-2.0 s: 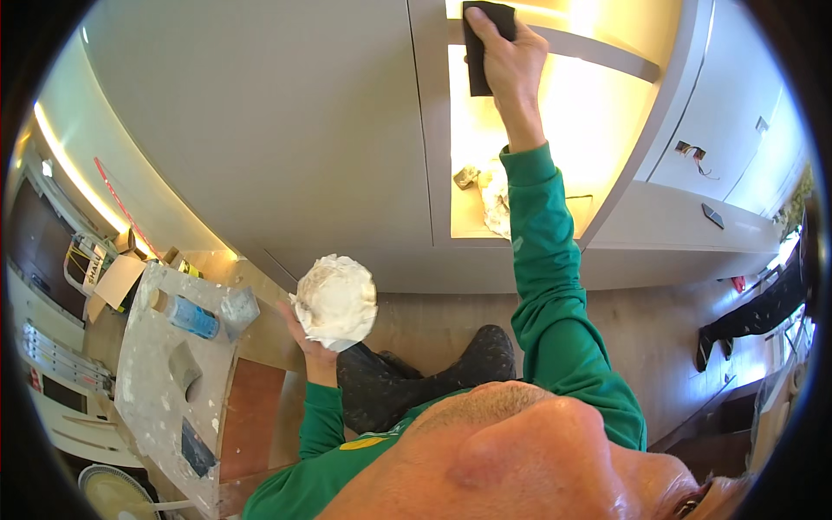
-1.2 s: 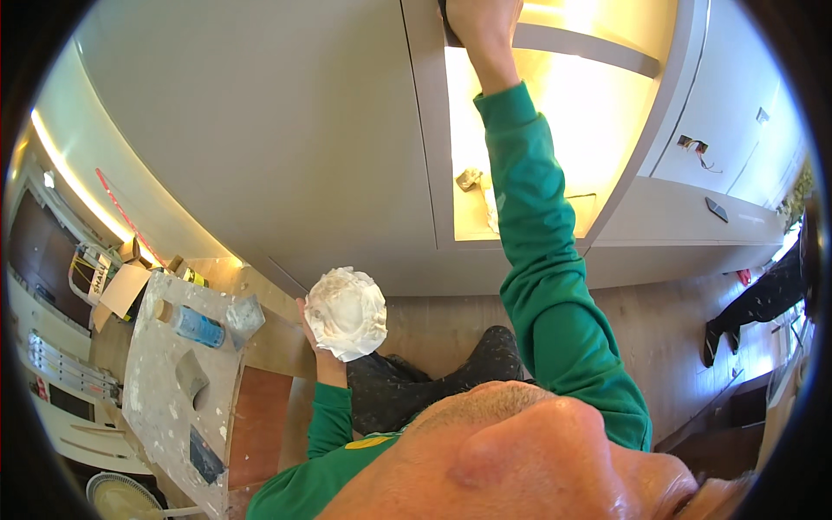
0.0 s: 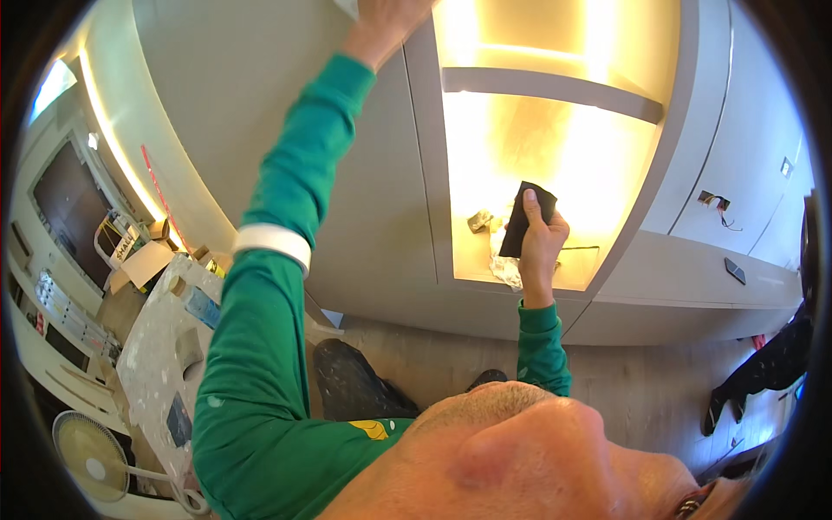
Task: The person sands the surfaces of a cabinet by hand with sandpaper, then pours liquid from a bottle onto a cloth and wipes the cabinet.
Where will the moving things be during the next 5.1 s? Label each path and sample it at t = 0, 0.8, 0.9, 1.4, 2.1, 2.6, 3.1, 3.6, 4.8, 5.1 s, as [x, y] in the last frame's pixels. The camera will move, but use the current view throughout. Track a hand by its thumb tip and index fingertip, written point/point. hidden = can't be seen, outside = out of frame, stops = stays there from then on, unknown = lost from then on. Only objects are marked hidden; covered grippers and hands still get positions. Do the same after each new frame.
black sandpaper: [525, 218] outside outside hidden hidden hidden outside hidden outside hidden
stained white cloth: [347, 6] outside [409, 15] [422, 29] [430, 29] [419, 31] stops
left hand: outside outside [441, 23]/outside [466, 50]/[441, 4] [471, 47]/[446, 3] [462, 48]/[441, 4] stops
right hand: [529, 192]/[519, 201] outside outside outside unknown

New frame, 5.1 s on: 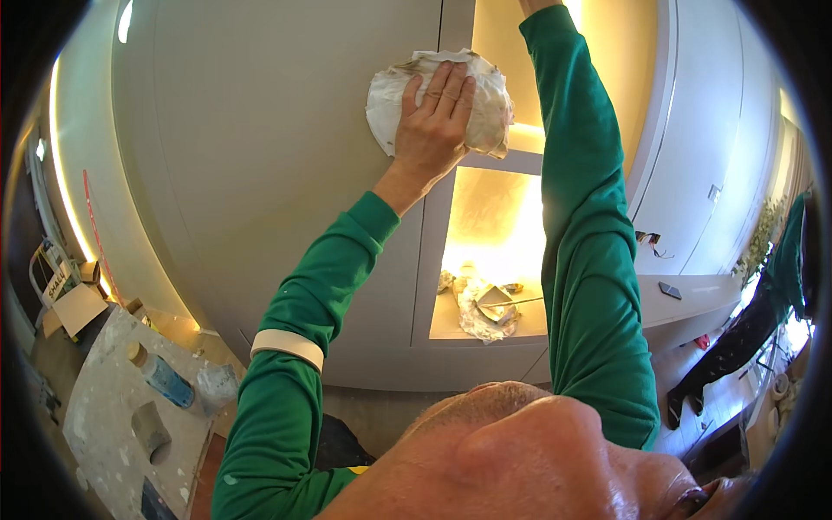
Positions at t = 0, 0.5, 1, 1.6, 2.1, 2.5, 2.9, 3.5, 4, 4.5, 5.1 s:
black sandpaper: hidden hidden hidden [586, 125] [512, 265] [484, 293] [453, 307] [479, 291] [453, 292] [544, 55] hidden
stained white cloth: [438, 104] [438, 102] [446, 104] outside [408, 16] [430, 35] [409, 23] outside [401, 45] [431, 81] [436, 88]
left hand: [472, 123]/[469, 84] [472, 120]/[468, 82] [478, 122]/[475, 83] outside outside [449, 14]/outside outside outside outside [456, 106]/[479, 61] [469, 119]/[484, 71]
right hand: outside outside outside [583, 91]/[572, 85] [502, 243]/[489, 246] [472, 274]/[463, 274] [447, 291]/[438, 292] [483, 269]/[467, 270] [455, 270]/[440, 272] [552, 7]/[541, 10] outside

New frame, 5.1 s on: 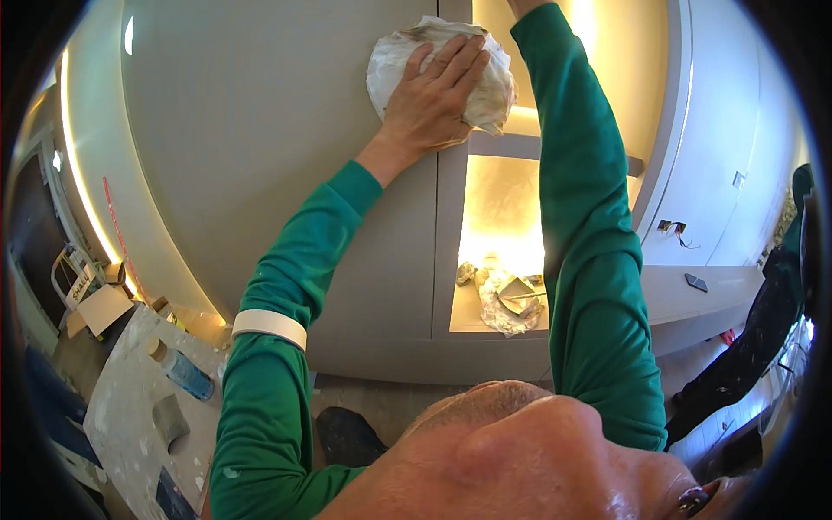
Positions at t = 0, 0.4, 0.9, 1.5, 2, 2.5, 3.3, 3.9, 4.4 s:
black sandpaper: hidden hidden hidden hidden hidden hidden [541, 232] [506, 301] [482, 312]
left hand: [476, 106]/[486, 55] [476, 107]/[484, 58] [468, 107]/[487, 59] [469, 106]/[482, 59] [468, 108]/[484, 59] [466, 107]/[482, 58] outside outside outside
right hand: outside outside outside outside outside outside [535, 208]/[523, 208] [503, 283]/[492, 283] [475, 293]/[466, 296]

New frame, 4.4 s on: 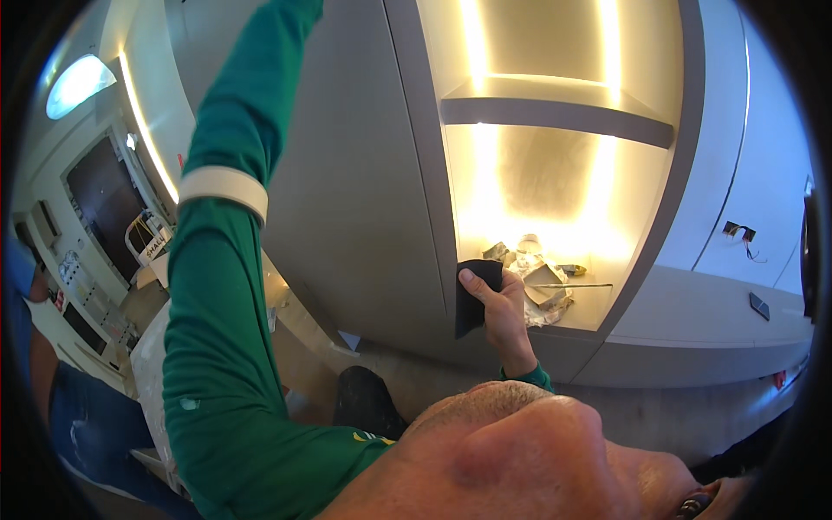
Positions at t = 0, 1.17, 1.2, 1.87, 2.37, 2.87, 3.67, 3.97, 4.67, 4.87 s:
black sandpaper: [474, 294] [471, 329] [479, 323] [514, 282] [456, 130] [446, 169] [468, 150] [470, 119] [472, 94] [469, 85]
stained white cloth: hidden [410, 255] [405, 244] [421, 144] hidden hidden hidden hidden hidden hidden
left hand: outside [404, 244]/[410, 224] [397, 239]/[398, 220] [434, 151]/[447, 120] unknown
right hand: [467, 272]/[462, 273] [460, 307]/[458, 308] [475, 299]/[471, 300] [506, 253]/[506, 255] [439, 152]/[468, 117] [435, 177]/[453, 128] [457, 124]/[460, 126] [459, 104]/[465, 113] [457, 63]/[465, 69] [444, 24]/[453, 33]

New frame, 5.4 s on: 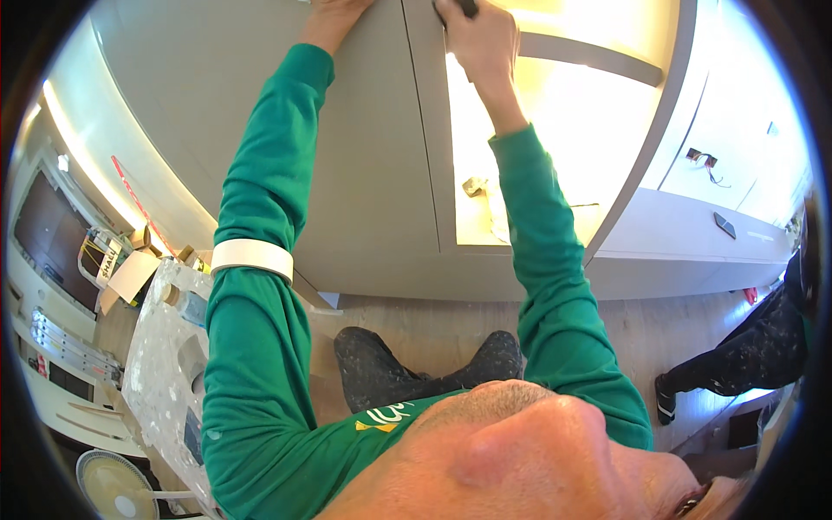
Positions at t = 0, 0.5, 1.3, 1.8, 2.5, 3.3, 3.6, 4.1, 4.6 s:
black sandpaper: [459, 12] [458, 8] outside [536, 78] outside outside outside outside outside
stained white cloth: hidden outside outside [360, 21] [410, 80] [418, 81] [412, 81] [418, 80] [410, 82]
left hand: outside outside outside outside [452, 103]/[445, 64] stops
right hand: [438, 3]/[447, 22] outside outside [511, 62]/[528, 47] outside unknown

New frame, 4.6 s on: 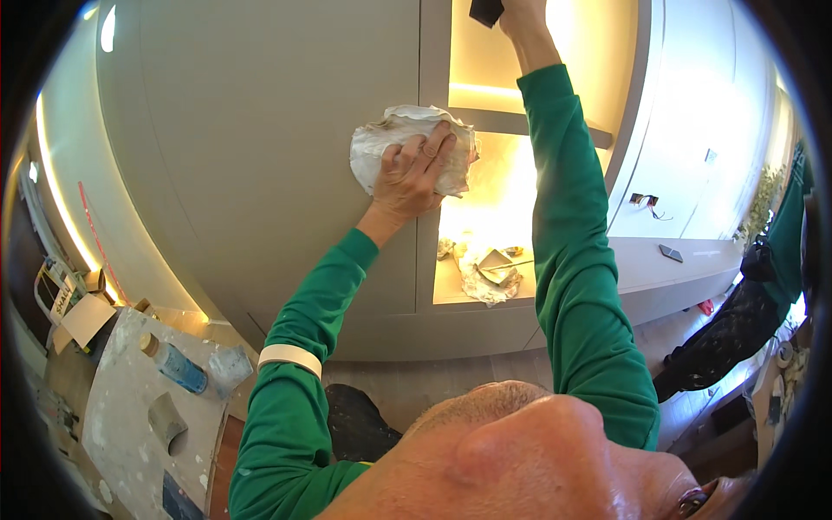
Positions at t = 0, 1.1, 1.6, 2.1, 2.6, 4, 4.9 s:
black sandpaper: [486, 10] hidden [483, 1] [480, 4] hidden [471, 8] [555, 177]
stained white cloth: [413, 152] [415, 151] [426, 151] [416, 152] [424, 152] [415, 130] hidden
left hand: [452, 173]/[449, 140] [449, 172]/[450, 141] [453, 172]/[453, 140] [451, 174]/[451, 139] [454, 175]/[458, 140] [438, 152]/[433, 105] outside
right hand: outside outside outside outside outside outside [552, 147]/[544, 148]

